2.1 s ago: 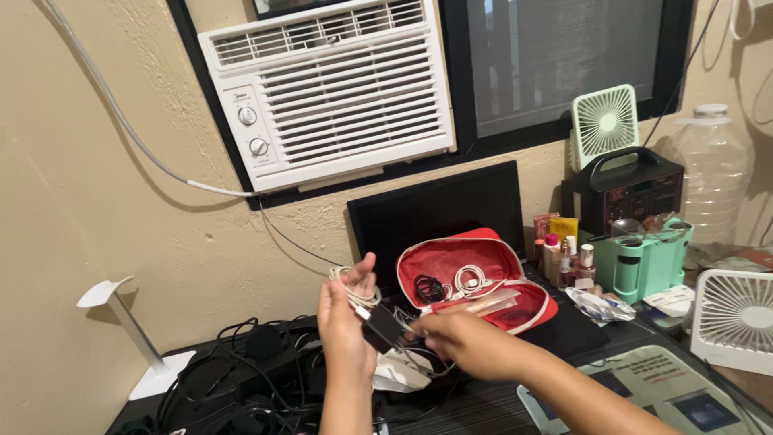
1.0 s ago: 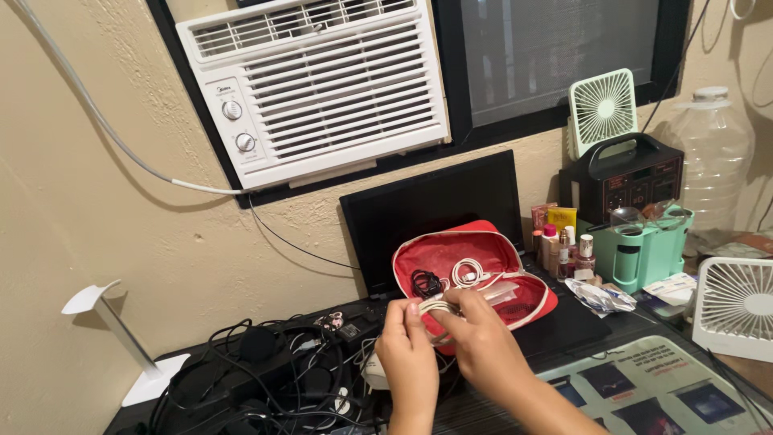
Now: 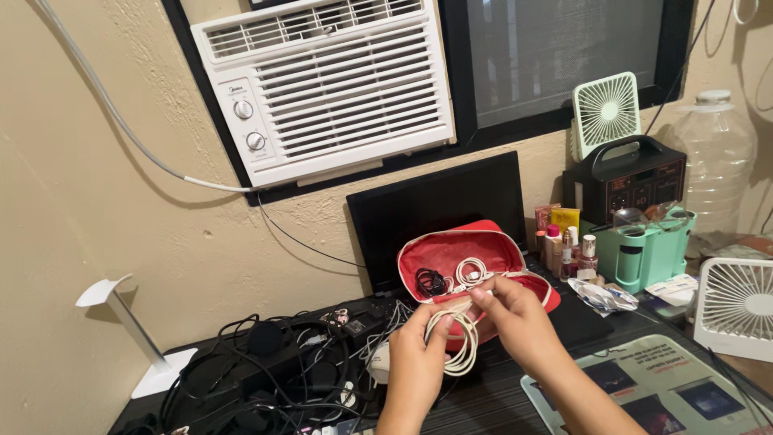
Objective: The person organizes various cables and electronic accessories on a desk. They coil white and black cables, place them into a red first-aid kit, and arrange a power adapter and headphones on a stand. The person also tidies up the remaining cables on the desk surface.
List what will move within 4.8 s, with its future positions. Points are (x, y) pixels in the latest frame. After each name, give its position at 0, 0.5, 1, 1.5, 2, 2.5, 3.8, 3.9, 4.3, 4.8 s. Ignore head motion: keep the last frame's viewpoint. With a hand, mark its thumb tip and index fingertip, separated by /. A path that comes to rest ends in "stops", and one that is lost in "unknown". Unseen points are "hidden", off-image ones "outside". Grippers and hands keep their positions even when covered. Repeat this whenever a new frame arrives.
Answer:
white cable with black charger plug: (455, 338) (455, 336) (450, 336) (463, 339) (478, 335) (489, 337) (487, 341) (484, 344) (454, 336) (445, 280)
left hand: (447, 316)/(448, 313) (436, 308)/(441, 314) (436, 310)/(436, 316) (442, 314)/(455, 323) (451, 314)/(461, 323) (481, 328)/(479, 317) (488, 354)/(489, 345) (485, 347)/(490, 341) (436, 327)/(453, 329) (426, 271)/(434, 268)
right hand: (479, 295)/(475, 305) (468, 317)/(470, 317) (449, 330)/(442, 331) (460, 328)/(474, 314) (490, 314)/(493, 312) (496, 307)/(497, 306) (512, 307)/(515, 305) (505, 313)/(508, 313) (473, 353)/(472, 330) (463, 308)/(463, 294)

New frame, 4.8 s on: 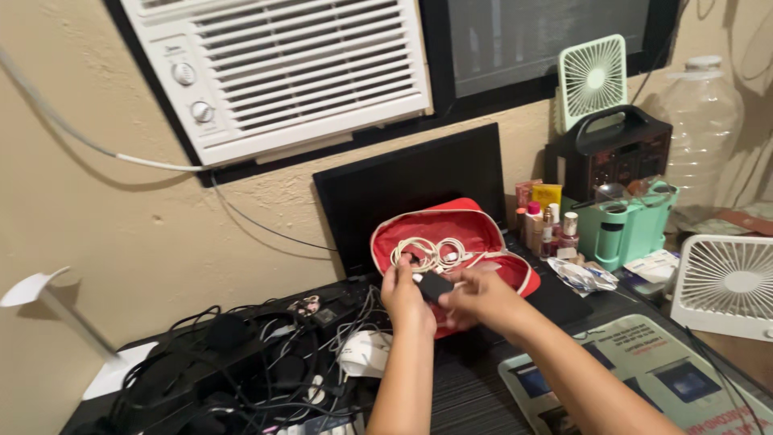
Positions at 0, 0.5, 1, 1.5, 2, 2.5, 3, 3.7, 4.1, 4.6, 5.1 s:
black wall adapter with cord: (332, 314) (332, 314) (332, 314) (332, 314) (332, 314) (341, 310) (346, 255) (336, 343) (342, 350) (347, 405) (389, 389)
left hand: (402, 258)/(411, 255) (419, 272)/(414, 269) (385, 270)/(388, 263) (241, 326)/(244, 321) (196, 382)/(195, 375) (265, 351)/(266, 339) (300, 302)/(299, 285) (321, 279)/(339, 280) (332, 283)/(348, 289) (328, 293)/(358, 309) (336, 274)/(357, 296)
right hand: (442, 300)/(442, 283) (456, 262)/(454, 251) (456, 251)/(456, 240) (341, 354)/(332, 346) (305, 385)/(299, 373) (345, 340)/(328, 309) (346, 225)/(317, 224) (339, 349)/(320, 303) (348, 346)/(328, 303) (355, 333)/(334, 276) (383, 321)/(366, 307)

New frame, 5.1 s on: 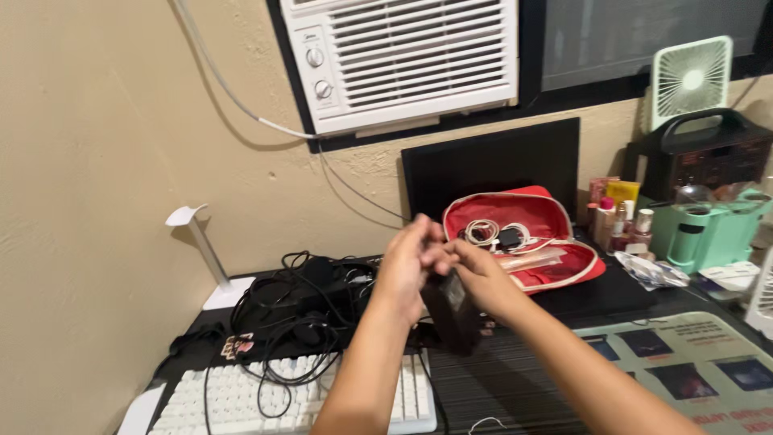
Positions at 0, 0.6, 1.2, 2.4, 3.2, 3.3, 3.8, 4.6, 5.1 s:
black wall adapter with cord: (452, 308) (406, 239) (352, 220) (461, 260) (505, 224) (508, 228) (504, 221) (504, 235) (451, 211)
left hand: (420, 217)/(434, 236) (334, 183)/(350, 189) (270, 141)/(292, 153) (459, 197)/(469, 214) (426, 184)/(442, 183) (446, 183)/(461, 177) (473, 184)/(486, 190) (441, 179)/(457, 185) (432, 191)/(438, 187)
right hand: (448, 266)/(436, 253) (459, 272)/(457, 275) (520, 143)/(522, 159) (488, 205)/(484, 208) (544, 184)/(529, 183) (558, 187)/(543, 180) (517, 223)/(500, 218) (508, 198)/(500, 189) (468, 242)/(465, 231)

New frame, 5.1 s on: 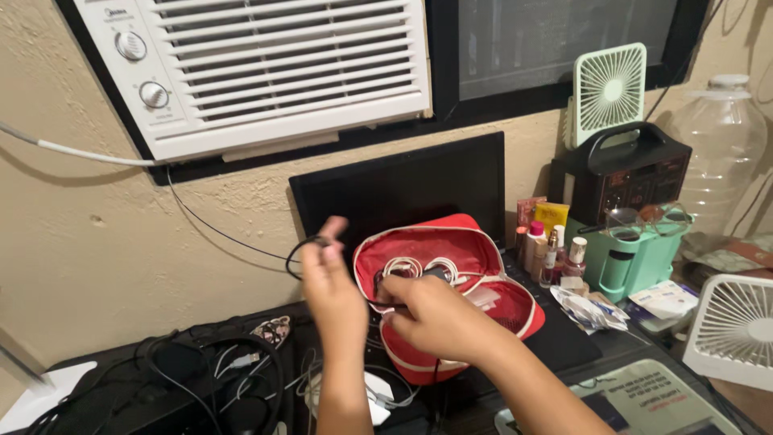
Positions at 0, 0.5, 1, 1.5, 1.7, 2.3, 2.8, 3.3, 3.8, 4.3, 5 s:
black wall adapter with cord: (356, 290) (415, 315) (385, 322) (407, 347) (445, 352) (413, 308) (399, 314) (409, 332) (428, 307) (440, 299) (453, 266)
left hand: (330, 246)/(339, 236) (388, 262)/(406, 284) (301, 251)/(316, 249) (418, 263)/(429, 278) (424, 254)/(440, 283) (386, 247)/(384, 250) (379, 255)/(385, 272) (411, 264)/(416, 276) (430, 274)/(425, 276) (427, 268)/(417, 264) (457, 278)/(418, 230)
right hand: (387, 316)/(382, 300) (427, 248)/(426, 258) (408, 309)/(405, 293) (429, 300)/(428, 286) (425, 282)/(444, 277) (434, 285)/(419, 277) (401, 283)/(404, 264) (423, 272)/(429, 280) (462, 224)/(453, 241) (468, 219)/(462, 232) (496, 260)/(494, 260)

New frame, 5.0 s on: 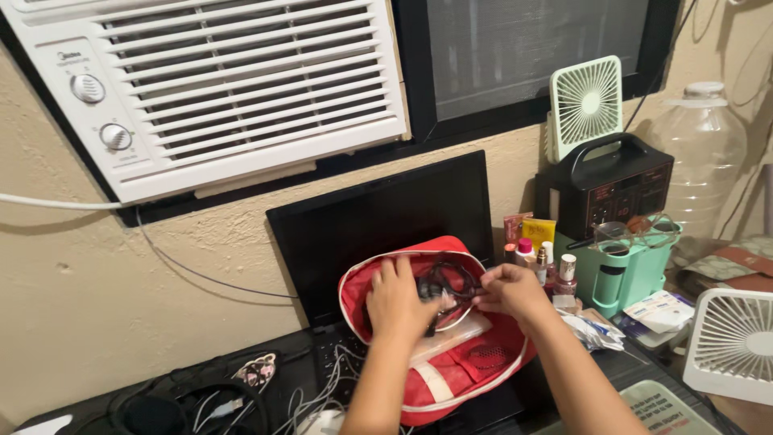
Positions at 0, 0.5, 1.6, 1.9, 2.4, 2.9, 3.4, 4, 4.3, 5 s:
black laptop power brick with cable: hidden hidden outside outside outside outside (13, 350) (328, 265) (421, 208) (535, 217)
left hand: (447, 305)/(403, 255) (412, 301)/(415, 279) (408, 286)/(399, 266) (282, 345)/(283, 328) outside outside outside (204, 345)/(168, 373) (344, 321)/(215, 213) outside/(544, 417)
right hand: (487, 280)/(485, 280) (472, 297)/(479, 298) (482, 290)/(479, 276) (392, 345)/(380, 325) outside outside outside (307, 354)/(327, 239) (396, 286)/(427, 259) (534, 226)/(518, 256)

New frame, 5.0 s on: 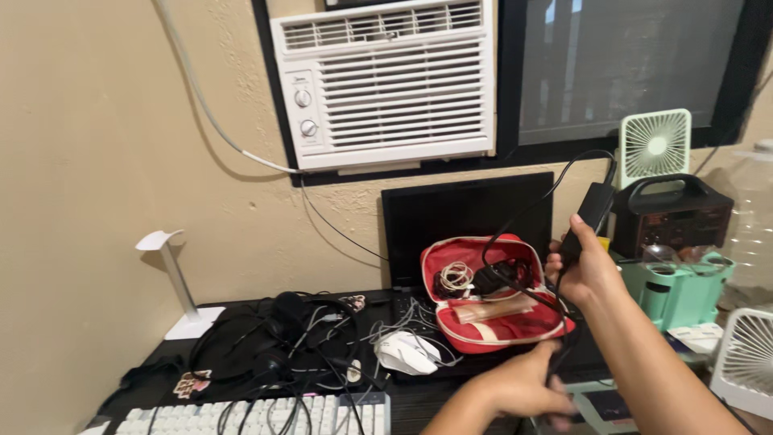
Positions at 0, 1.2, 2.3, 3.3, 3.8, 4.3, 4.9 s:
black laptop power brick with cable: (587, 220) (518, 280) (501, 287) (499, 302) (509, 310) (467, 303) (503, 314)
left hand: (568, 407)/(558, 352) (419, 136)/(428, 143) (436, 219)/(422, 225) (460, 245)/(481, 252) (400, 159)/(414, 135) (462, 245)/(457, 258) (466, 264)/(447, 293)
right hand: (577, 218)/(561, 240) (517, 302)/(522, 298) (518, 283)/(514, 291) (493, 272)/(510, 222) (441, 290)/(433, 279) (451, 286)/(449, 268) (511, 250)/(503, 257)

